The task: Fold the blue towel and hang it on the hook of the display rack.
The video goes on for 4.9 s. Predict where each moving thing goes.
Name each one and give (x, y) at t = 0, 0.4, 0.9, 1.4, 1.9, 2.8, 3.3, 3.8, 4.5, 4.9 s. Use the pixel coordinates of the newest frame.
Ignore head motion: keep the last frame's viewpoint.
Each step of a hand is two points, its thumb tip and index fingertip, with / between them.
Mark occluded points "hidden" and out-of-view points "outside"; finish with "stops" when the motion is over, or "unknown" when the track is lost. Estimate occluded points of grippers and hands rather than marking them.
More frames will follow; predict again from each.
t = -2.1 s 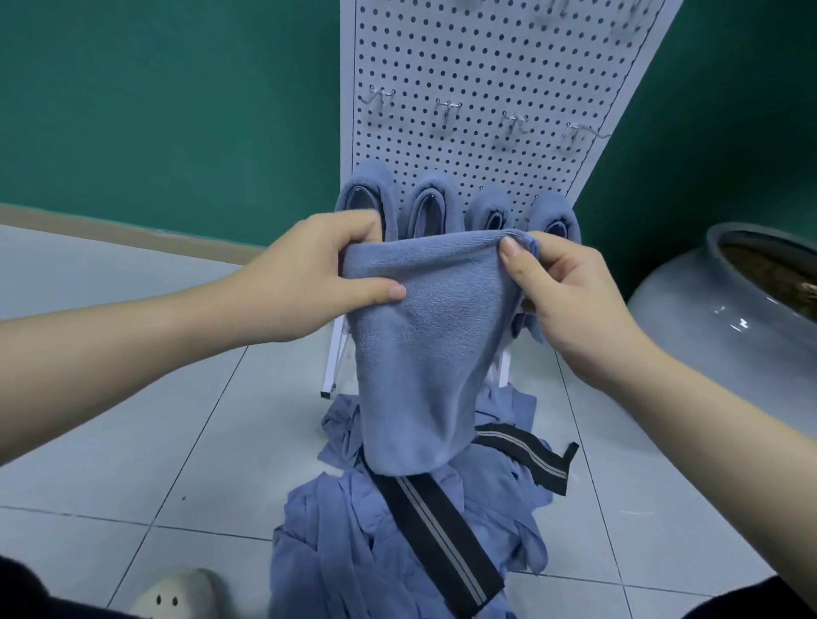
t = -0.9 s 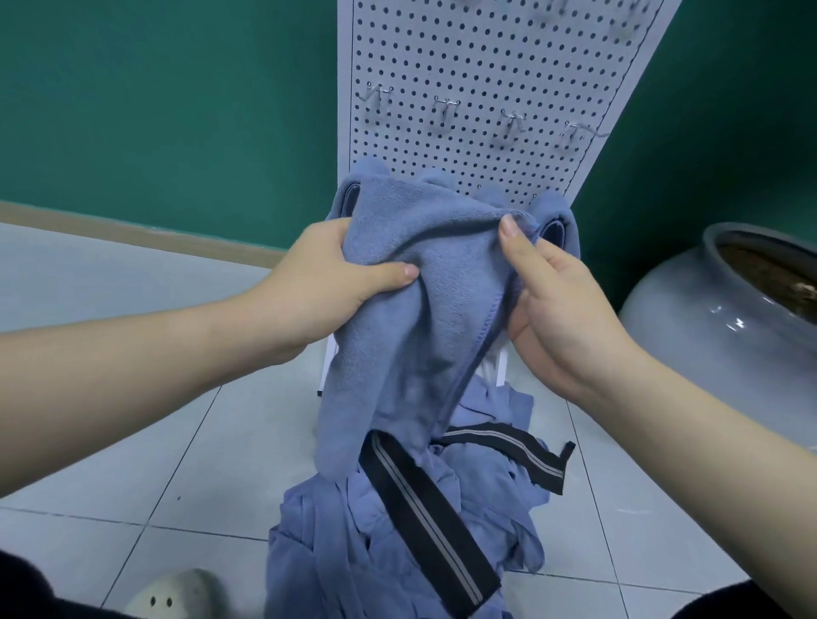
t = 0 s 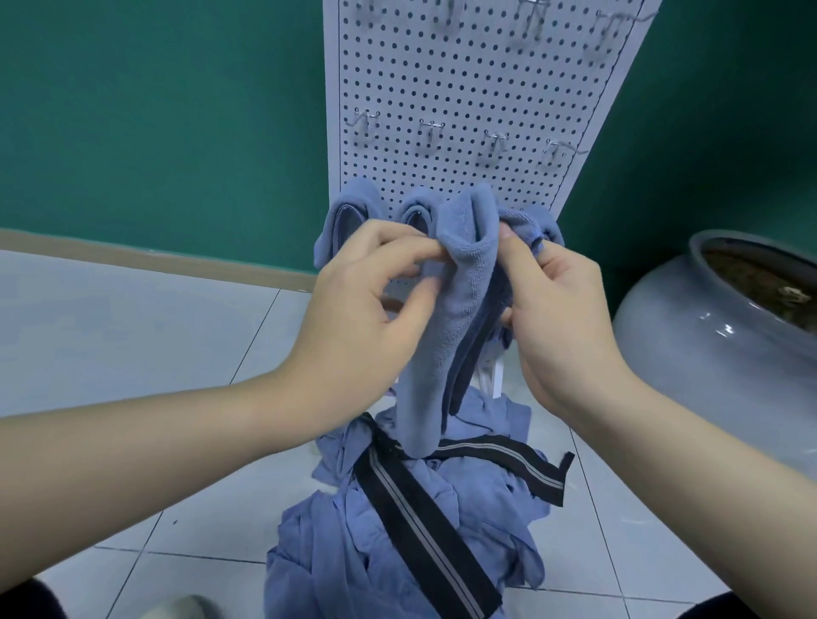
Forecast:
blue towel: (453, 306) (427, 351) (464, 278) (446, 337) (373, 361) (422, 327) (423, 284) (366, 154) (353, 144) (358, 156)
left hand: (427, 276)/(454, 252) (471, 302)/(410, 254) (434, 369)/(439, 348) (443, 365)/(452, 356) (398, 343)/(413, 337) (394, 314)/(381, 290) (411, 298)/(420, 288) (304, 154)/(313, 166) (315, 147)/(333, 142) (328, 182)/(332, 183)
right hand: (490, 220)/(493, 293) (450, 251)/(442, 273) (547, 152)/(505, 160) (600, 208)/(563, 221) (518, 324)/(523, 298) (479, 319)/(444, 270) (438, 278)/(421, 238) (408, 163)/(380, 117) (384, 147)/(378, 100) (369, 184)/(379, 137)

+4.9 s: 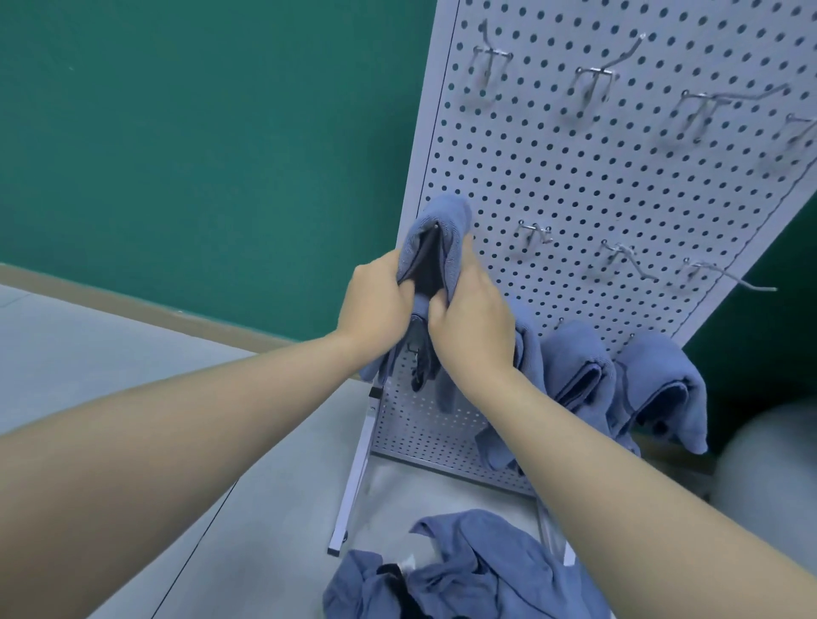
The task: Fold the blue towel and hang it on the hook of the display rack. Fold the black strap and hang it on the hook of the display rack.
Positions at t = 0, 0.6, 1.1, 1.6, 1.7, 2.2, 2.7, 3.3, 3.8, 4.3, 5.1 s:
black strap with gray stripes: (401, 593) (401, 593) (401, 593) outside outside outside (543, 485) (590, 525) outside (506, 602) (592, 587)
blue towel: (355, 587) (355, 587) (355, 587) (355, 587) (355, 587) outside outside outside outside outside hidden
left hand: (394, 283)/(401, 289) (405, 361)/(391, 344) outside/(403, 547) outside outside outside (431, 586)/(428, 577) outside (495, 609)/outside outside outside
right hand: (447, 292)/(465, 237) (427, 348)/(462, 285) outside outside outside outside (742, 524)/(748, 562) (726, 537)/(739, 553) outside outside outside

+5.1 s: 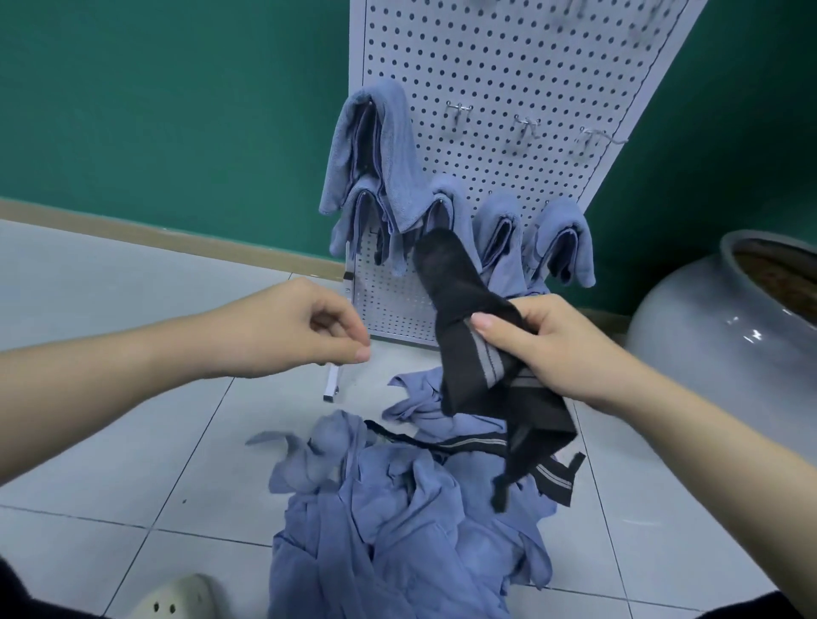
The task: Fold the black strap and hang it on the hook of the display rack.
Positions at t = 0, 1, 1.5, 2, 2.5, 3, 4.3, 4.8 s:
black strap with gray stripes: (492, 357) (387, 324) (413, 347) (427, 336) (445, 358) (438, 367) (405, 340) (438, 384)
left hand: (375, 360)/(367, 350) (335, 214)/(347, 223) (372, 221)/(384, 207) (378, 217)/(386, 218) (444, 367)/(453, 344) (421, 388)/(447, 335) (377, 258)/(385, 252) (428, 352)/(440, 338)
right hand: (468, 318)/(489, 351) (422, 357)/(400, 352) (426, 352)/(411, 368) (442, 352)/(426, 362) (450, 321)/(421, 338) (447, 315)/(417, 329) (410, 358)/(398, 386) (432, 350)/(424, 352)

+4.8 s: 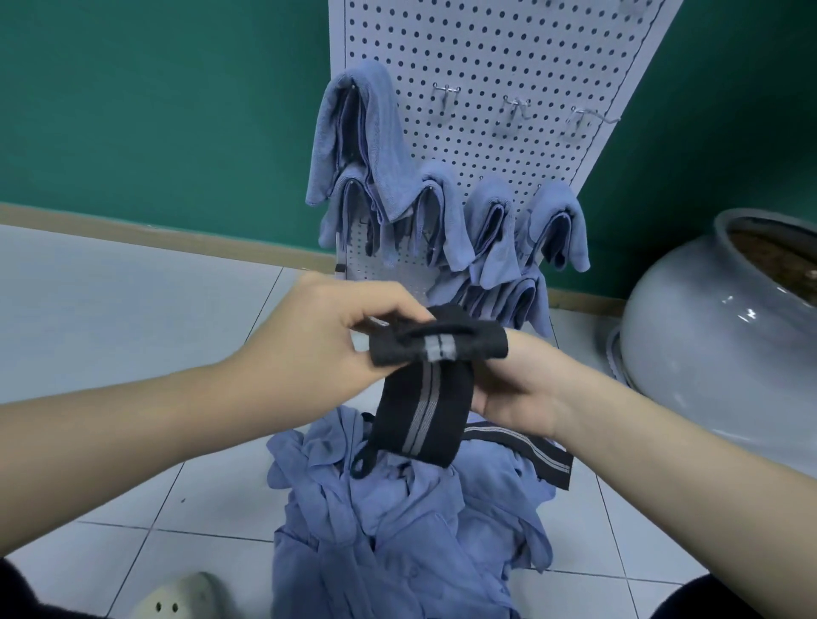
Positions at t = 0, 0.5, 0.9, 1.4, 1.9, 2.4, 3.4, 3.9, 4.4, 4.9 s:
black strap with gray stripes: (431, 376) (432, 347) (407, 382) (384, 335) (372, 282) (362, 246) (352, 264) (357, 272) stops
black strap with gray stripes: (504, 438) (504, 438) (504, 438) (504, 438) (504, 438) (504, 438) (504, 438) (479, 415) (402, 382) (513, 380)
left hand: (420, 345)/(431, 330) (343, 336)/(425, 349) (387, 320)/(391, 326) (354, 299)/(360, 293) (366, 271)/(362, 252) (367, 237)/(362, 230) (348, 253)/(359, 240) (348, 309)/(357, 270) (371, 353)/(385, 292) (450, 213)/(450, 237)
right hand: (425, 342)/(417, 344) (442, 311)/(418, 315) (407, 348)/(395, 352) (390, 346)/(407, 366) (401, 318)/(396, 320) (386, 281)/(386, 278) (403, 334)/(405, 348) (452, 442)/(450, 441) (439, 360)/(429, 366) (503, 214)/(475, 243)

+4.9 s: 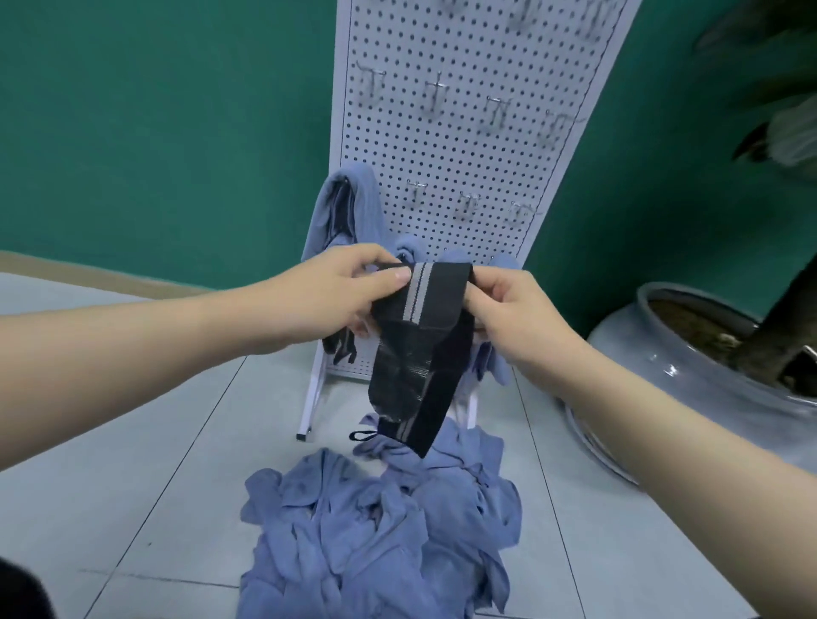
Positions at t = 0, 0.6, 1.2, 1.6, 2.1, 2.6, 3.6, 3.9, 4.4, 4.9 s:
black strap with gray stripes: (421, 345) (448, 396) (407, 394) (408, 385) (407, 393) (397, 399) (382, 338) (395, 345) (409, 379) (392, 431)
left hand: (408, 271)/(409, 288) (418, 354)/(430, 362) (389, 344)/(420, 314) (392, 347)/(414, 335) (377, 372)/(414, 324) (382, 333)/(375, 355) (361, 304)/(369, 294) (383, 319)/(389, 300) (385, 388)/(411, 364) (388, 376)/(386, 377)
right hand: (445, 274)/(427, 293) (454, 332)/(429, 330) (410, 374)/(399, 391) (409, 376)/(408, 392) (439, 322)/(390, 344) (403, 391)/(381, 383) (397, 377)/(377, 401) (406, 364)/(379, 371) (419, 340)/(385, 356) (387, 401)/(377, 410)

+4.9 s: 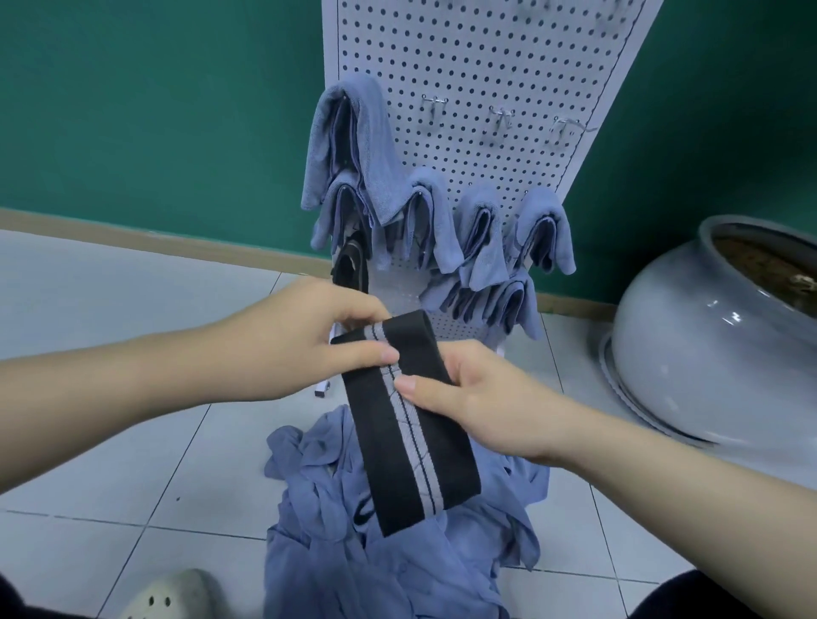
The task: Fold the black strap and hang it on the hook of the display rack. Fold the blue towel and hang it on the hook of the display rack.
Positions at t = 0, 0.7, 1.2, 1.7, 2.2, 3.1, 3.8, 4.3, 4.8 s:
black strap with gray stripes: (408, 421) (389, 343) (424, 287) (429, 274) (418, 275) (401, 292) (401, 292) hidden hidden
blue towel: hidden (424, 373) (424, 373) (424, 373) (424, 373) (424, 373) (397, 397) (416, 323) (395, 364)
left hand: (401, 350)/(401, 347) (335, 320)/(352, 281) (394, 257)/(414, 235) (416, 244)/(423, 236) (418, 256)/(419, 259) (365, 287)/(387, 271) (373, 328)/(394, 290) (396, 275)/(374, 279) (367, 274)/(360, 282)
right hand: (403, 375)/(392, 386) (401, 359)/(404, 374) (444, 318)/(442, 315) (442, 296)/(443, 296) (420, 296)/(425, 304) (387, 415)/(411, 423) (413, 337)/(415, 341) (468, 231)/(471, 243) (431, 339)/(422, 354)

